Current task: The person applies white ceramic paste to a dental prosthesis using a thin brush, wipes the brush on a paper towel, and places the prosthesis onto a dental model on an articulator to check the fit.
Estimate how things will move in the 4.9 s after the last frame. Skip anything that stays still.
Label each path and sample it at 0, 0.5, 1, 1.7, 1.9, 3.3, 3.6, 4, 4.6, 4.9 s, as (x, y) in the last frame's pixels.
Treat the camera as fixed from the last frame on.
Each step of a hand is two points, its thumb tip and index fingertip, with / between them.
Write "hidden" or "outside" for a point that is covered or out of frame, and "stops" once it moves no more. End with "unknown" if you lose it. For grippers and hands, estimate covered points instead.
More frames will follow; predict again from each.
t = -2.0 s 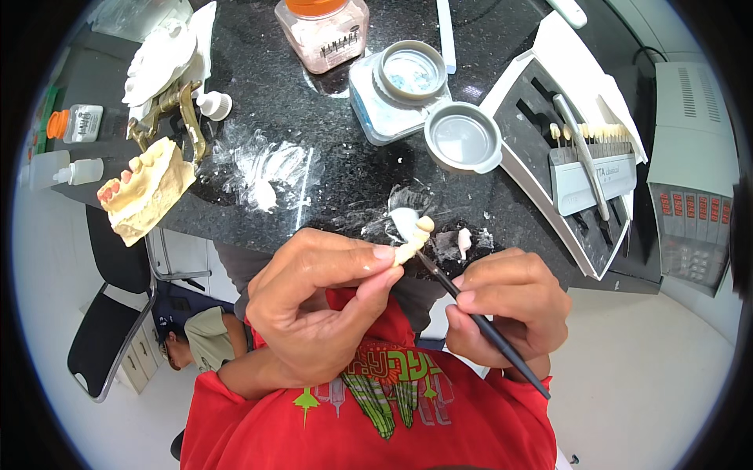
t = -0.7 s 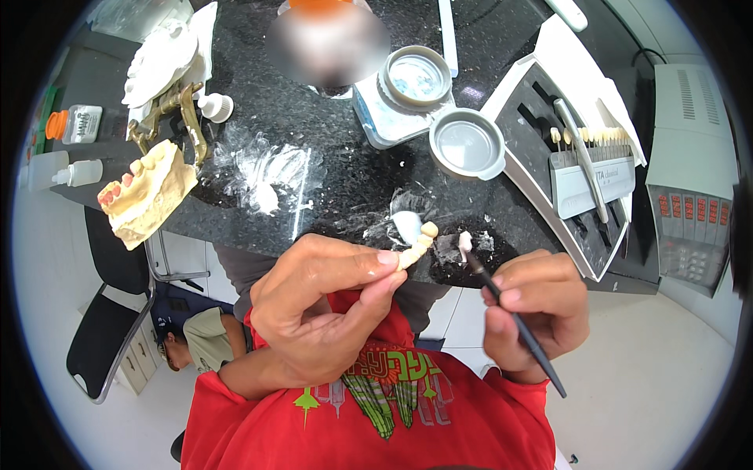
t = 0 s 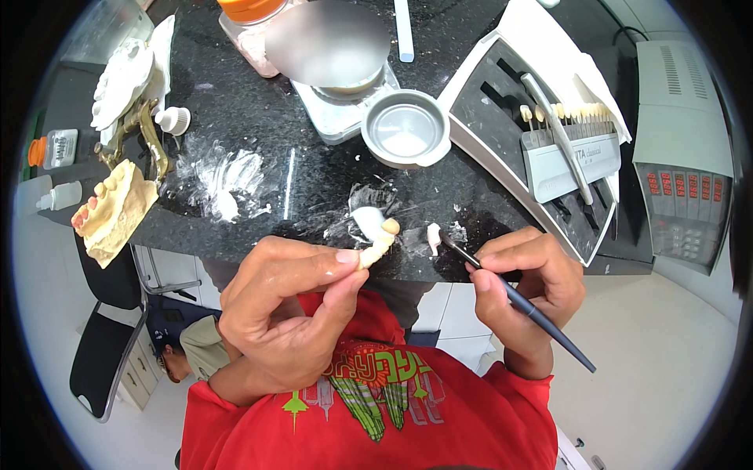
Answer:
thin dark-handled brush: (520, 302) (471, 318) (467, 317) (468, 317) (466, 317) (458, 329) (454, 327) (455, 327) (454, 325) (462, 325)
left hand: (342, 269)/(341, 262) (356, 271)/(351, 261) (367, 270)/(358, 255) (369, 271)/(364, 256) (361, 275)/(363, 264) (358, 271)/(349, 261) (359, 271)/(352, 260) (367, 268)/(354, 254) stops
right hand: (472, 273)/(490, 262) (427, 305)/(450, 288) (428, 297)/(445, 286) (427, 297)/(442, 285) (427, 298)/(443, 284) (421, 315)/(433, 304) (415, 311)/(432, 298) (418, 314)/(434, 301) (415, 310)/(429, 298) (425, 313)/(443, 296)

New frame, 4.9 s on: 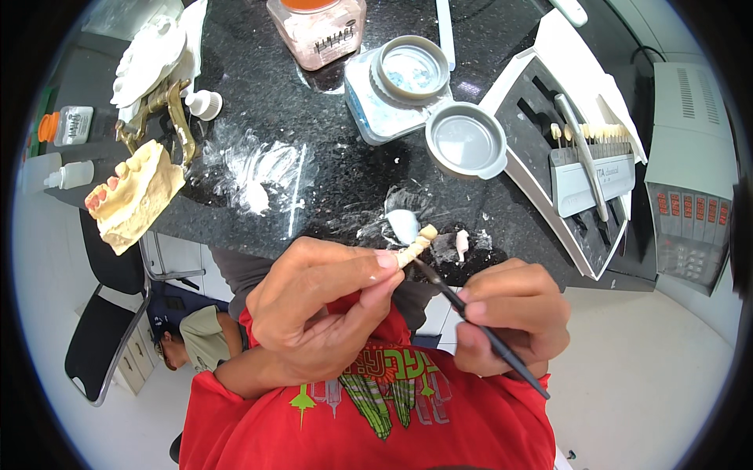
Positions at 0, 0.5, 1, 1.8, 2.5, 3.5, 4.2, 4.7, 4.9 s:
thin dark-handled brush: (484, 329) (544, 309) (533, 316) (494, 322) (479, 334) (476, 334) (600, 233) (663, 204) (632, 314)
ceramic dental bridge prosthesis: (416, 247) (415, 247) (416, 248) (421, 250) (415, 245) (416, 248) (418, 270) (449, 255) (452, 254)
folded white paper towel: (620, 114) (620, 114) (620, 114) (620, 114) (620, 114) (620, 114) (620, 114) (657, 126) (623, 176)
left hand: (393, 271)/(390, 257) (389, 272)/(383, 254) (389, 272)/(383, 252) (393, 271)/(394, 255) (397, 272)/(391, 260) (394, 273)/(390, 263) (386, 284)/(386, 287) (405, 273)/(404, 262) (404, 266)/(408, 256)
right hand: (447, 316)/(470, 300) (508, 283)/(525, 271) (488, 292)/(508, 280) (457, 301)/(480, 289) (436, 313)/(458, 301) (434, 321)/(461, 304) (580, 186)/(594, 166) (658, 139)/(659, 125) (624, 211)/(640, 180)

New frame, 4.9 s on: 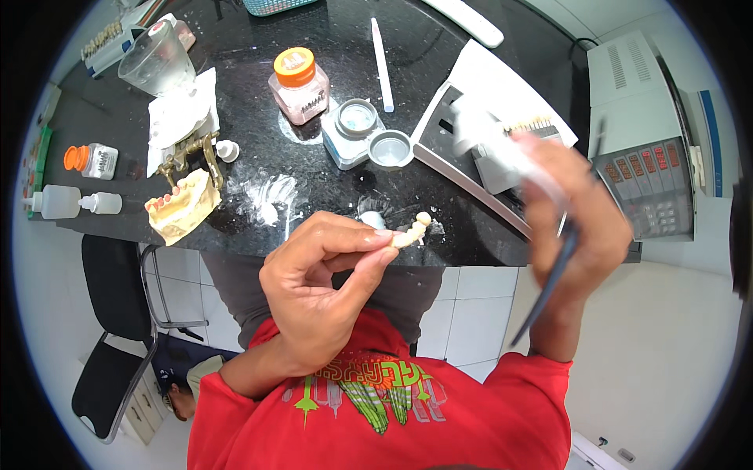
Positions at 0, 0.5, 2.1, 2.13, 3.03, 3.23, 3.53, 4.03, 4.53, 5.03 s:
thin dark-handled brush: (567, 244) (489, 268) (516, 287) (527, 287) (499, 281) (499, 280) (496, 275) (492, 275) (464, 284) (463, 283)
ceramic dental bridge prosthesis: (412, 234) hidden (418, 259) (420, 256) (391, 247) (391, 248) (390, 249) (395, 247) stops
folded white paper towel: (494, 141) (423, 207) (431, 224) (437, 225) (527, 148) stops
left hand: (380, 249)/(380, 238) (391, 266)/(391, 253) (400, 273)/(400, 259) (399, 273)/(399, 259) (375, 265)/(373, 256) (373, 270)/(372, 257) (372, 269)/(370, 260) (383, 270)/(379, 257) (391, 273)/(390, 258) (390, 276)/(391, 259)
right hand: (532, 172)/(534, 145) (429, 261)/(428, 243) (465, 254)/(460, 228) (482, 242)/(481, 211) (464, 258)/(476, 249) (454, 258)/(471, 252) (454, 259)/(468, 249) (445, 271)/(465, 253) (430, 278)/(441, 260) (430, 275)/(441, 258)

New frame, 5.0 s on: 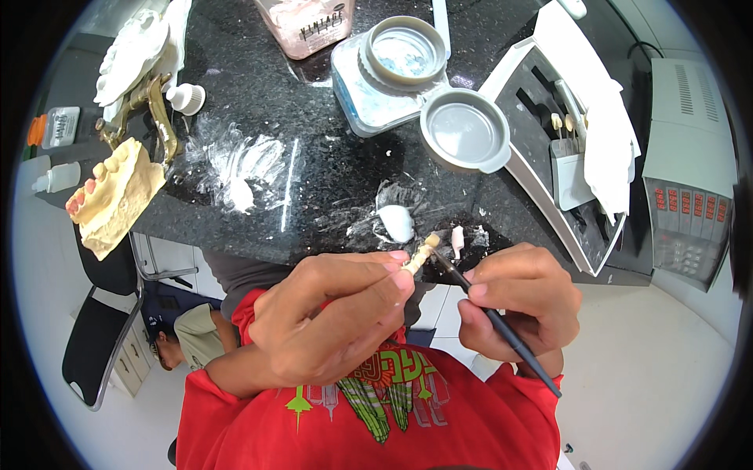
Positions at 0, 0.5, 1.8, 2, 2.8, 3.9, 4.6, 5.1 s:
thin dark-handled brush: (495, 320) (496, 319) (499, 320) (526, 321) (507, 332) (531, 307) (486, 330) (488, 331)
left hand: (400, 287)/(407, 275) (394, 293)/(408, 274) (403, 277)/(393, 276) stops
right hand: (453, 294)/(475, 284) (452, 295)/(474, 286) (454, 297)/(477, 286) (478, 297)/(504, 284) (458, 317)/(484, 309) (491, 277)/(510, 269) (441, 315)/(463, 305) (443, 315)/(464, 305)

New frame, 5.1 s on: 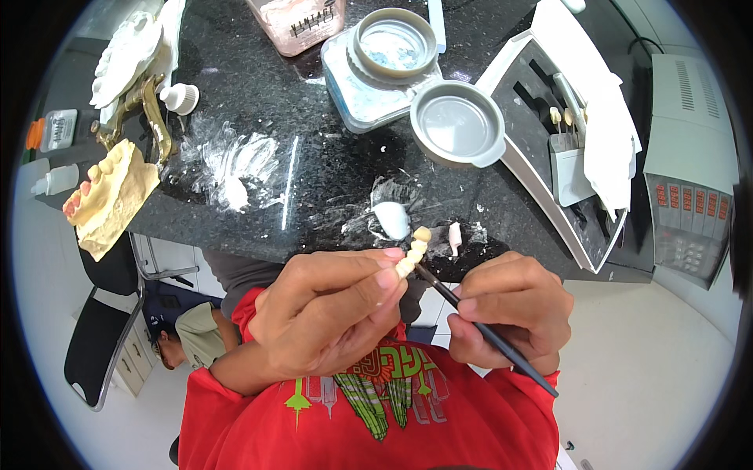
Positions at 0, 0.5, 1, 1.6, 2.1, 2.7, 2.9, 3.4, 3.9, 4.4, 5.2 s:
thin dark-handled brush: (486, 330) (486, 329) (490, 329) (628, 346) (616, 335) (521, 326) (519, 323) (516, 316) (557, 323) (536, 313) (662, 276)
ceramic dental bridge prosthesis: (413, 255) (416, 255) (419, 254) (405, 260) (458, 265) hidden hidden hidden hidden hidden (434, 290)
folded white paper towel: (608, 153) (608, 153) (608, 153) (608, 153) (597, 189) (490, 198) (488, 199) (473, 192) (474, 198) (471, 187) (595, 114)
left hand: (398, 279)/(396, 268) (396, 282)/(399, 271) (394, 283)/(404, 270) (390, 278)/(393, 277) (427, 278)/(425, 278) (433, 286)/(439, 275) (433, 285)/(438, 273) (419, 282)/(421, 273) (428, 285)/(437, 278) (428, 287)/(434, 283) (394, 304)/(384, 300)
right hand: (440, 313)/(461, 303) (440, 311)/(461, 300) (444, 312)/(464, 299) (599, 298)/(634, 261) (615, 263)/(616, 232) (482, 288)/(485, 280) (477, 286)/(481, 276) (456, 286)/(453, 269) (490, 290)/(501, 264) (483, 275)/(483, 258) (693, 178)/(690, 161)

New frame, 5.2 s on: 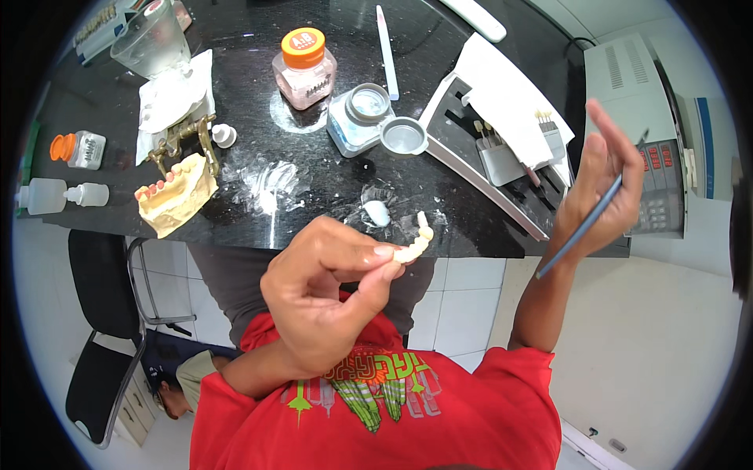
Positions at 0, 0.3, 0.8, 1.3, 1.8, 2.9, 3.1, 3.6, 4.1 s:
thin dark-handled brush: (595, 213) (546, 268) (503, 289) (514, 288) (272, 165) (282, 151) (289, 159) (269, 209) (275, 207)
ceramic dental bridge prosthesis: (414, 249) (397, 262) (380, 284) (361, 233) (179, 164) (198, 175) (191, 177) (179, 182) (178, 181)
brass articulator with dental models: (179, 143) (179, 143) (179, 143) (179, 143) (185, 147) (196, 146) (197, 144) (184, 145) (183, 145)
left hand: (389, 268)/(381, 257) (357, 259)/(354, 250) (332, 274)/(333, 269) (274, 300)/(283, 300) (168, 225)/(138, 167) (193, 225)/(172, 176) (194, 227)/(168, 175) (195, 243)/(147, 174) (191, 239)/(145, 172)
right hand: (594, 132)/(592, 122) (492, 209)/(494, 192) (408, 271)/(404, 259) (389, 239)/(378, 223) (194, 152)/(196, 141) (209, 157)/(211, 151) (210, 162)/(209, 139) (213, 225)/(196, 141) (216, 222)/(202, 150)

